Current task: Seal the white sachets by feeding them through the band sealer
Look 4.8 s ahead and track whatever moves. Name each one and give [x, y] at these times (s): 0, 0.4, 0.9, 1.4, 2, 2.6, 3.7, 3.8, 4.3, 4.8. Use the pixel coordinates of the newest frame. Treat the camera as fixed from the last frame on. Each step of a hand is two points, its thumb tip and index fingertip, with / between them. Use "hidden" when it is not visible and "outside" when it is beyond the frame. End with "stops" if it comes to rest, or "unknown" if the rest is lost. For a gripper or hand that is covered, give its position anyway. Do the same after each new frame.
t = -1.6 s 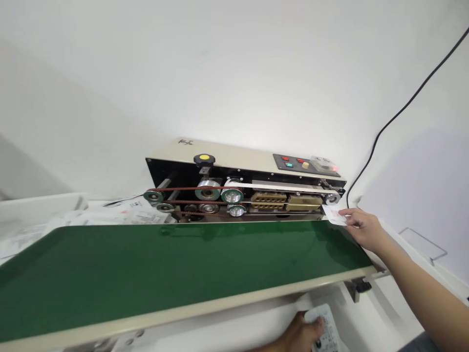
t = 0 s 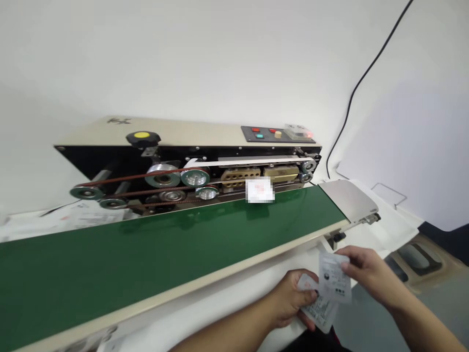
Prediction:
white printed sachet: [335, 277] [348, 185] [325, 177] [317, 178] [300, 182] [238, 193] stops
white printed sachet: [317, 304] [318, 297] [310, 283] [310, 283] [310, 286] [311, 290] [360, 194] [342, 183] [313, 178] [300, 183]
left hand: [321, 293]/[318, 282] [316, 291]/[311, 279] [315, 293]/[315, 280] [318, 291]/[316, 280] [318, 295]/[317, 279] [312, 290]/[313, 273] [319, 284]/[311, 277] [319, 286]/[311, 277] [320, 287]/[311, 277] [320, 290]/[311, 277]
right hand: [339, 262]/[335, 262] [359, 190]/[356, 196] [337, 183]/[338, 192] [330, 184]/[332, 193] [316, 185]/[314, 189] [320, 271]/[320, 262] [372, 200]/[365, 197] [348, 187]/[345, 192] [321, 183]/[320, 186] [308, 189]/[305, 189]

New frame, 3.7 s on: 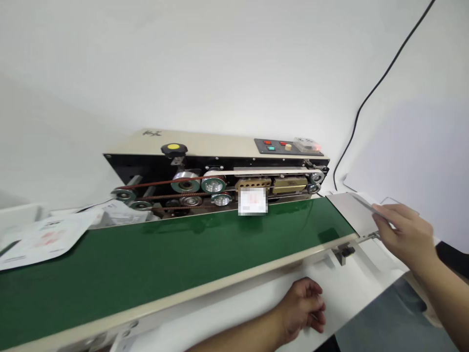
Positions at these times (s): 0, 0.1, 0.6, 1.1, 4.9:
white printed sachet: [369, 206] [350, 195] [324, 189] [312, 194] [50, 228]
left hand: [328, 300]/[319, 292] [328, 301]/[319, 293] [329, 303]/[319, 293] [329, 306]/[320, 292] [342, 350]/[333, 302]
right hand: [382, 214]/[374, 210] [357, 200]/[354, 204] [329, 194]/[328, 198] [316, 200]/[313, 200] [339, 276]/[323, 289]

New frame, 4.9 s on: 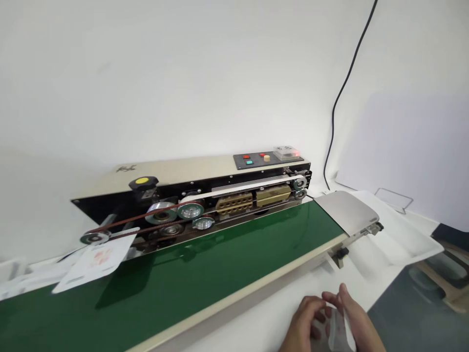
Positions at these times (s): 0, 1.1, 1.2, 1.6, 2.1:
white printed sachet: [340, 330] [318, 304] [326, 313] [365, 225] [317, 193]
left hand: outside/[332, 310] [322, 304]/[320, 308] [325, 311]/[321, 315] [327, 317]/[321, 314] [324, 315]/[322, 311]
right hand: [335, 279]/[323, 296] [317, 305]/[315, 313] [327, 307]/[323, 313] [370, 227]/[366, 226] [320, 195]/[318, 193]

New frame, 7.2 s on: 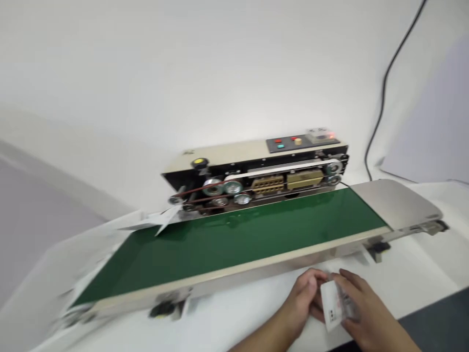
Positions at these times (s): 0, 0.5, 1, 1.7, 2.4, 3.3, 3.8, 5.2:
white printed sachet: [333, 304] [317, 291] [313, 286] [313, 284] [313, 285] [315, 288] [318, 293] [397, 225]
white printed sachet: hidden [325, 291] [337, 290] [367, 288] [338, 176] [300, 184] stops
left hand: [314, 275]/[328, 280] [314, 273]/[318, 268] [314, 272]/[310, 270] [318, 276]/[313, 278] [314, 275]/[310, 277] [314, 277]/[311, 277] [315, 281]/[312, 285] unknown
right hand: [348, 316]/[330, 273] [335, 298]/[332, 271] unknown

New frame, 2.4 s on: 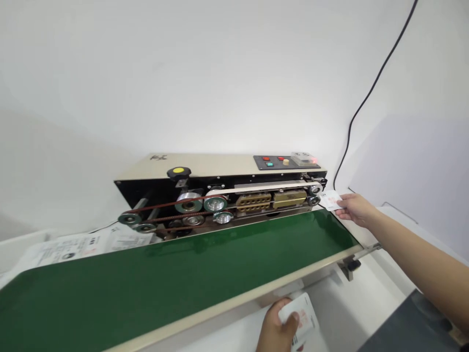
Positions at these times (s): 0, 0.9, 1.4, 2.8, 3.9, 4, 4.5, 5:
white printed sachet: [300, 317] [301, 321] [304, 326] [373, 245] [330, 200] [329, 201] [326, 202] [318, 199]
white printed sachet: [331, 200] [304, 207] stops
right hand: [336, 204]/[334, 201] [343, 211]/[342, 201] [312, 338]/[313, 339] [381, 245]/[375, 251] [341, 201]/[339, 196] [340, 202]/[338, 198] [336, 202]/[337, 203] [321, 206]/[325, 207]

